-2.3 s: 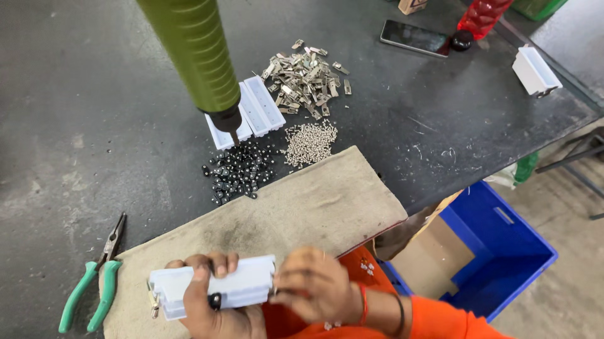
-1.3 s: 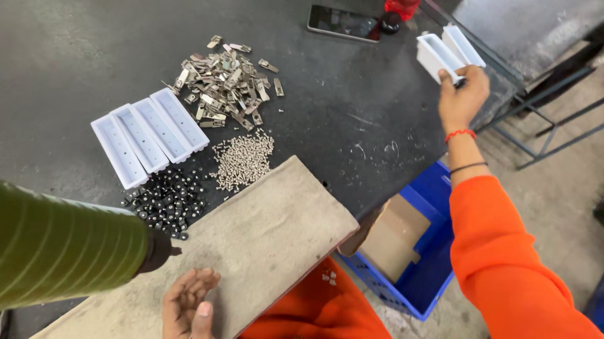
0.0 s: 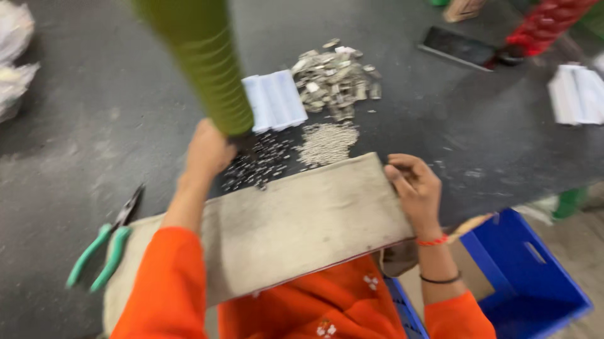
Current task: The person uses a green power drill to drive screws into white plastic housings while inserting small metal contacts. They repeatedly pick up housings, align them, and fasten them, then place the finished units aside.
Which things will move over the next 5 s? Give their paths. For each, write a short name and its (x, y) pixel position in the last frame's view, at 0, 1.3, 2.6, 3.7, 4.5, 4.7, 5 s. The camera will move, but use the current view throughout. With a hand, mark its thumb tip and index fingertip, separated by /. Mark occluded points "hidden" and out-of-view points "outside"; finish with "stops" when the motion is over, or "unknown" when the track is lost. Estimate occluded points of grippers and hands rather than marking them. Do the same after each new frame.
white plastic housing: hidden (251, 234) (268, 233) (273, 233) (275, 231) (268, 230) (249, 204)
green power drill: (200, 57) (200, 57) (206, 69) (236, 76) (305, 77) (376, 91) (369, 81)
left hand: (231, 143)/(229, 128) (255, 220)/(246, 191) (281, 260)/(261, 187) (286, 259)/(266, 185) (292, 268)/(264, 197) (300, 265)/(267, 188) (300, 254)/(262, 171)
right hand: (387, 167)/(390, 158) (119, 111)/(120, 53) (181, 155)/(214, 103) (218, 170)/(232, 138) (241, 172)/(256, 137) (270, 164)/(284, 127) (273, 149)/(285, 115)

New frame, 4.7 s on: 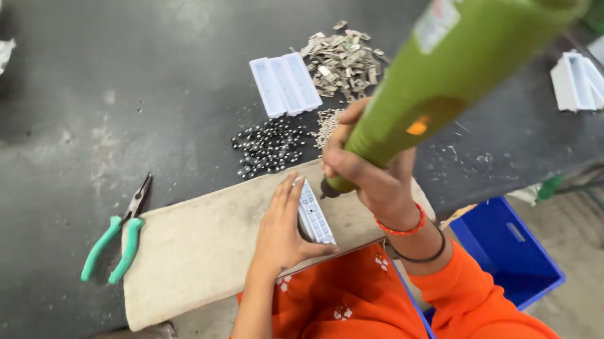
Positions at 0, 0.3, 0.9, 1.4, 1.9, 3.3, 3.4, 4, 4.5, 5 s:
white plastic housing: (314, 215) (299, 188) (287, 176) (287, 176) (287, 176) (310, 194) (308, 194) (305, 200) (305, 193) (301, 190)
green power drill: (439, 80) (420, 65) (392, 90) (385, 90) (375, 86) (414, 98) (410, 97) (406, 93) (391, 102) (380, 100)
small black plastic fitting: hidden hidden hidden hidden (250, 163) (321, 189) stops
left hand: (333, 247)/(298, 175) (336, 236)/(294, 158) (258, 171)/(257, 157) (252, 157)/(247, 150) (254, 156)/(248, 152) (321, 198)/(318, 188) (321, 198)/(318, 188) (327, 202)/(309, 174) (345, 237)/(301, 161) (344, 233)/(300, 159)
right hand: (333, 151)/(347, 114) (328, 136)/(340, 103) (321, 139)/(338, 118) (328, 131)/(342, 110) (317, 136)/(331, 115) (350, 137)/(365, 118) (346, 137)/(362, 119) (342, 137)/(355, 115) (340, 137)/(352, 110) (332, 136)/(345, 112)

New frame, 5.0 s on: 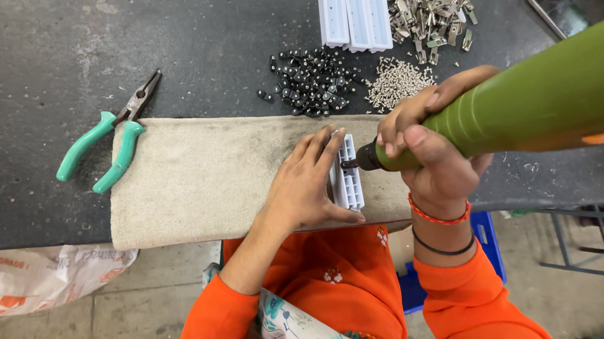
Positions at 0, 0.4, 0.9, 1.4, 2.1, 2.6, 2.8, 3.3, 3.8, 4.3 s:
white plastic housing: (348, 174) (347, 178) (353, 189) (361, 190) (391, 183) (385, 179) (401, 192) (382, 175) stops
green power drill: (514, 108) (513, 97) (599, 115) outside outside outside outside outside stops
small black plastic fitting: (348, 165) (348, 165) (351, 178) hidden hidden hidden hidden hidden hidden hidden
small metal contact: hidden hidden hidden hidden hidden hidden hidden hidden (436, 57) (448, 102)
left hand: (361, 222)/(339, 129) (359, 226)/(337, 130) (344, 226)/(348, 139) (357, 190)/(348, 159) (383, 195)/(373, 156) (382, 193)/(372, 152) (386, 195)/(379, 153) (385, 168)/(363, 145) (381, 166)/(365, 142) (379, 170)/(363, 145)
right hand: (417, 127)/(445, 103) (409, 126)/(435, 100) (528, 118)/(550, 100) outside (580, 165)/(597, 123) (553, 153)/(577, 112) (600, 140)/(583, 83) (529, 47)/(516, 41) (431, 65)/(440, 56) (449, 115)/(459, 109)

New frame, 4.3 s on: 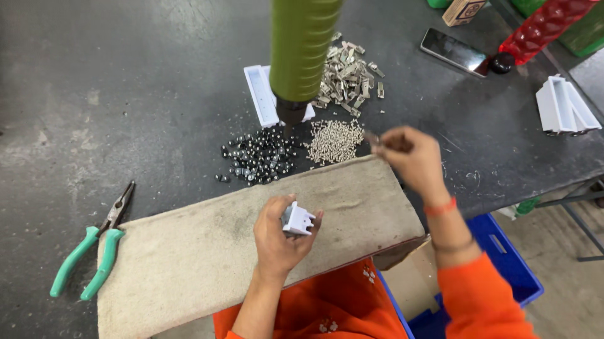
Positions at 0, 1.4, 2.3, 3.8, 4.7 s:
white plastic housing: (297, 219) (304, 220) (308, 223) (312, 223) (313, 224)
small metal contact: (373, 139) (349, 203) (319, 224) stops
left hand: (319, 213)/(290, 197) (326, 213)/(297, 198) (333, 224)/(300, 199) (339, 218)/(311, 197) (342, 223)/(314, 193)
right hand: (377, 149)/(384, 142) (352, 217)/(356, 198) (324, 238)/(326, 219) (316, 160)/(316, 156) (336, 226)/(329, 220)

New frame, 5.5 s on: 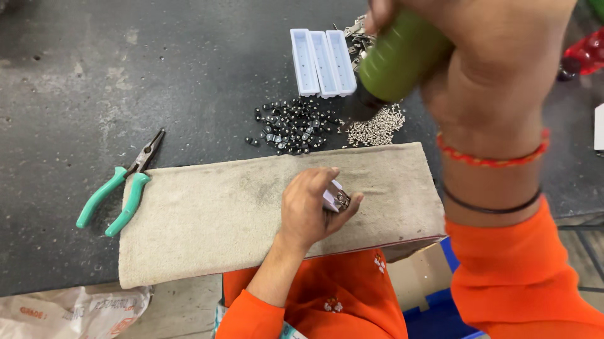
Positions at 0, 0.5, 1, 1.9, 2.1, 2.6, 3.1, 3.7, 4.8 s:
white plastic housing: (334, 197) (338, 195) (340, 193) (342, 192) (340, 190) (338, 191) (334, 189) (333, 191) (375, 177)
green power drill: (406, 52) (505, 195) (500, 200) (497, 198) (491, 190) (493, 168) (530, 98) stops
small silver screw: (343, 202) (347, 198) (349, 197) (352, 195) (352, 192) (349, 193) (347, 193) hidden hidden
left hand: (360, 194)/(334, 169) (361, 195)/(335, 167) (364, 200)/(339, 167) (365, 196)/(340, 164) (368, 195)/(341, 162) (365, 194)/(339, 164) (355, 183)/(327, 156) (345, 196)/(330, 169) (359, 216)/(332, 177)
right hand: outside (569, 205)/(543, 211) (555, 215)/(558, 181) (553, 219)/(545, 183) (537, 211)/(540, 180) (526, 176)/(533, 132) (420, 199)/(433, 157) (346, 210)/(360, 193) (388, 184)/(409, 161)

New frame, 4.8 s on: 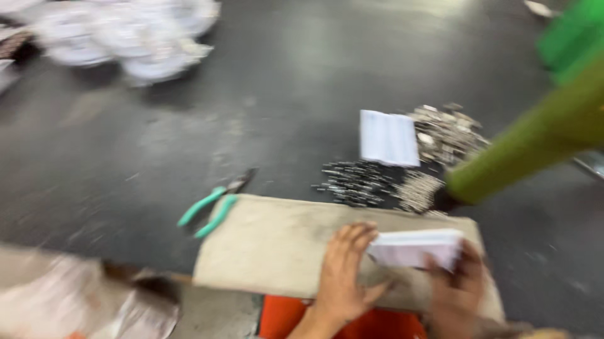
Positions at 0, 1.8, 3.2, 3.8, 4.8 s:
white plastic housing: (415, 250) hidden (368, 239) hidden (354, 237)
green power drill: (538, 132) (364, 141) (533, 207) (506, 178) (524, 196)
right hand: (428, 259)/(452, 241) (347, 168)/(377, 130) (478, 206)/(486, 185) (364, 199)/(387, 168) (448, 202)/(459, 179)

